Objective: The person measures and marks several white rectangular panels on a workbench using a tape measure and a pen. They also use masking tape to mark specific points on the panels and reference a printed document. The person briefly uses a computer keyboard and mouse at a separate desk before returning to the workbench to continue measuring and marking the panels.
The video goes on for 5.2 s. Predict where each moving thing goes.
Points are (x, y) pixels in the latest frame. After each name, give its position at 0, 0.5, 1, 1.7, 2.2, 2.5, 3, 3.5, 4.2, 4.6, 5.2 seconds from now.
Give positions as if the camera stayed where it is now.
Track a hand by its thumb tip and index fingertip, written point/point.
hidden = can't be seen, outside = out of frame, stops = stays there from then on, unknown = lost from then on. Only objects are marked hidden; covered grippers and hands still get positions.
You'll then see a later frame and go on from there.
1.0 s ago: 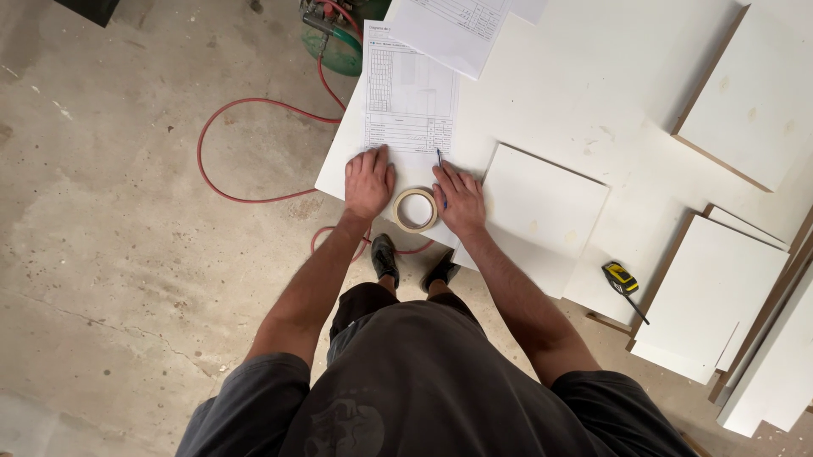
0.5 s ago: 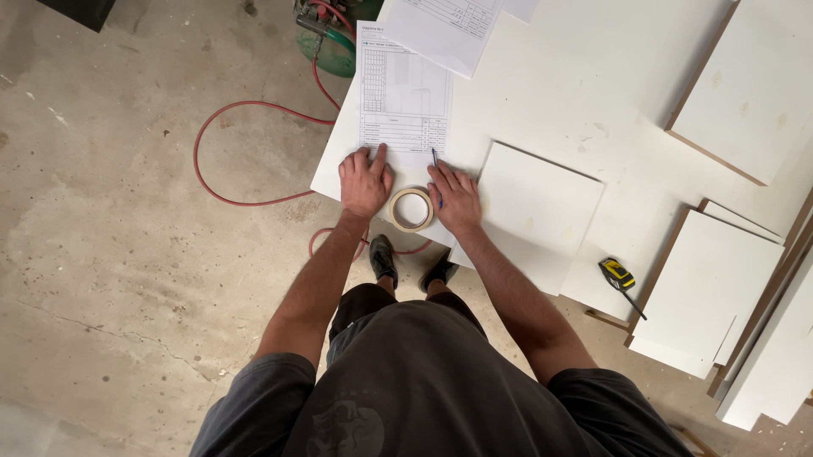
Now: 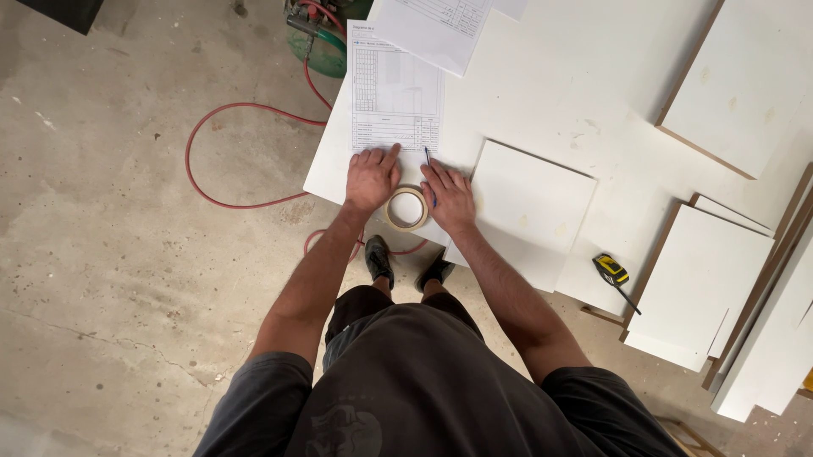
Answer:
blue ballpoint pen: (431, 175) (430, 175) (431, 175) (431, 174) (430, 173) (430, 174) (431, 175) (431, 174) (436, 147) (433, 150) (425, 150)
left hand: (395, 163)/(400, 145) (393, 162)/(405, 147) (374, 157)/(373, 144) (369, 154)/(366, 142) (377, 158)/(363, 142) (377, 158)/(369, 143) (389, 162)/(400, 150) (394, 159)/(408, 148) stops
right hand: (421, 181)/(421, 164) (421, 181)/(421, 165) (422, 181)/(421, 166) (421, 180)/(421, 165) (420, 180)/(421, 166) (420, 181)/(421, 166) (420, 180)/(421, 165) (420, 180)/(421, 165) (420, 143)/(421, 139) (418, 143)/(417, 140) (409, 144)/(409, 140)

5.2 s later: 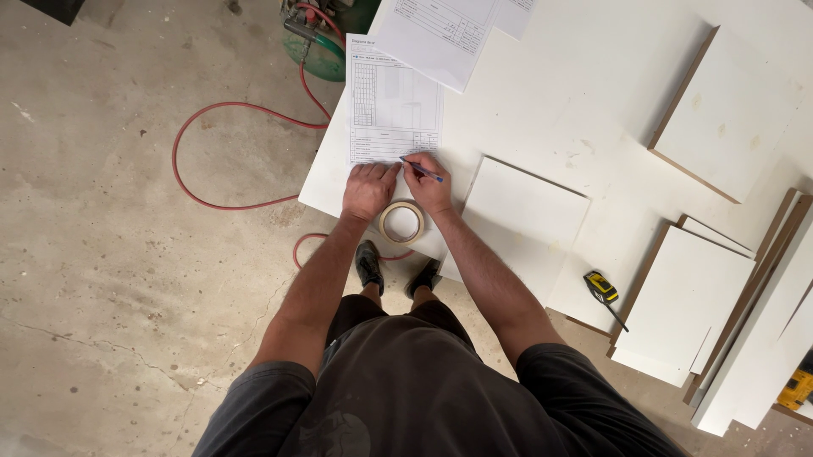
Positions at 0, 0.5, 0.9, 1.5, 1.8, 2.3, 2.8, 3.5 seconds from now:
blue ballpoint pen: (422, 169) (432, 167) (450, 178) (501, 226) (498, 225) (541, 243) (542, 247) (581, 266)
left hand: (392, 174)/(401, 165) (365, 171)/(367, 160) (359, 177)/(360, 161) (466, 269)/(468, 255) (463, 264)/(467, 253) (466, 263)/(469, 255) (500, 270)/(501, 256) (499, 271)/(502, 255)
right hand: (406, 162)/(406, 158) (415, 160)/(416, 158) (430, 170)/(427, 175) (482, 223)/(482, 221) (479, 224)/(479, 223) (521, 237)/(522, 235) (525, 242)/(524, 240) (564, 257)/(565, 256)

